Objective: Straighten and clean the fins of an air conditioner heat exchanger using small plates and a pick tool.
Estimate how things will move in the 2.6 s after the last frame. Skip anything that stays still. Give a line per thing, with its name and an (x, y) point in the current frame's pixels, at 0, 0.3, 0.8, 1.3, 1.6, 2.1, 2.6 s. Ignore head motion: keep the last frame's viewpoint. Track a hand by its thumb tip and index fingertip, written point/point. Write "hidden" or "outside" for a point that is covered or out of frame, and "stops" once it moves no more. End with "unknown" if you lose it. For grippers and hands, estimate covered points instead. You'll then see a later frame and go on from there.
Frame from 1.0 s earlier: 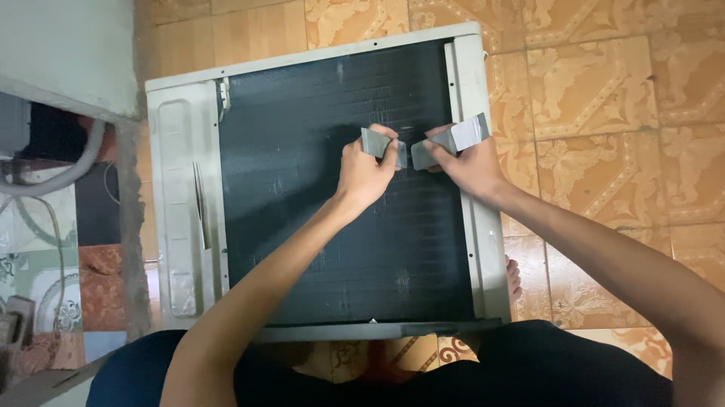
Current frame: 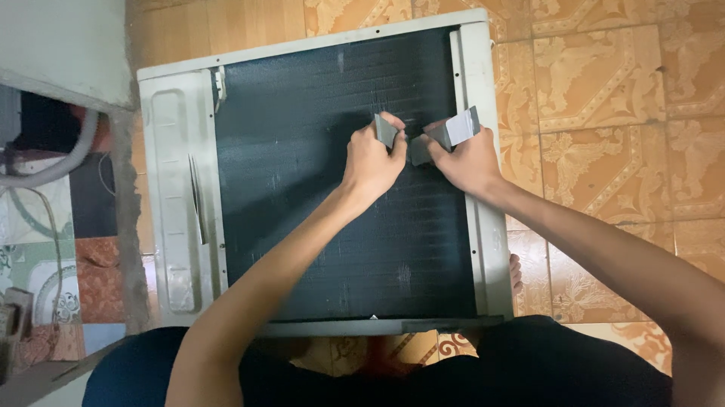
small gray metal plate: (386, 132) (389, 129) (387, 130) (395, 126) (393, 127) (401, 126) (389, 122)
left hand: (400, 134)/(401, 127) (403, 135)/(401, 128) (399, 136)/(396, 144) (405, 133)/(392, 141) (403, 133)/(391, 140) (409, 134)/(404, 141) (399, 122)/(395, 124)

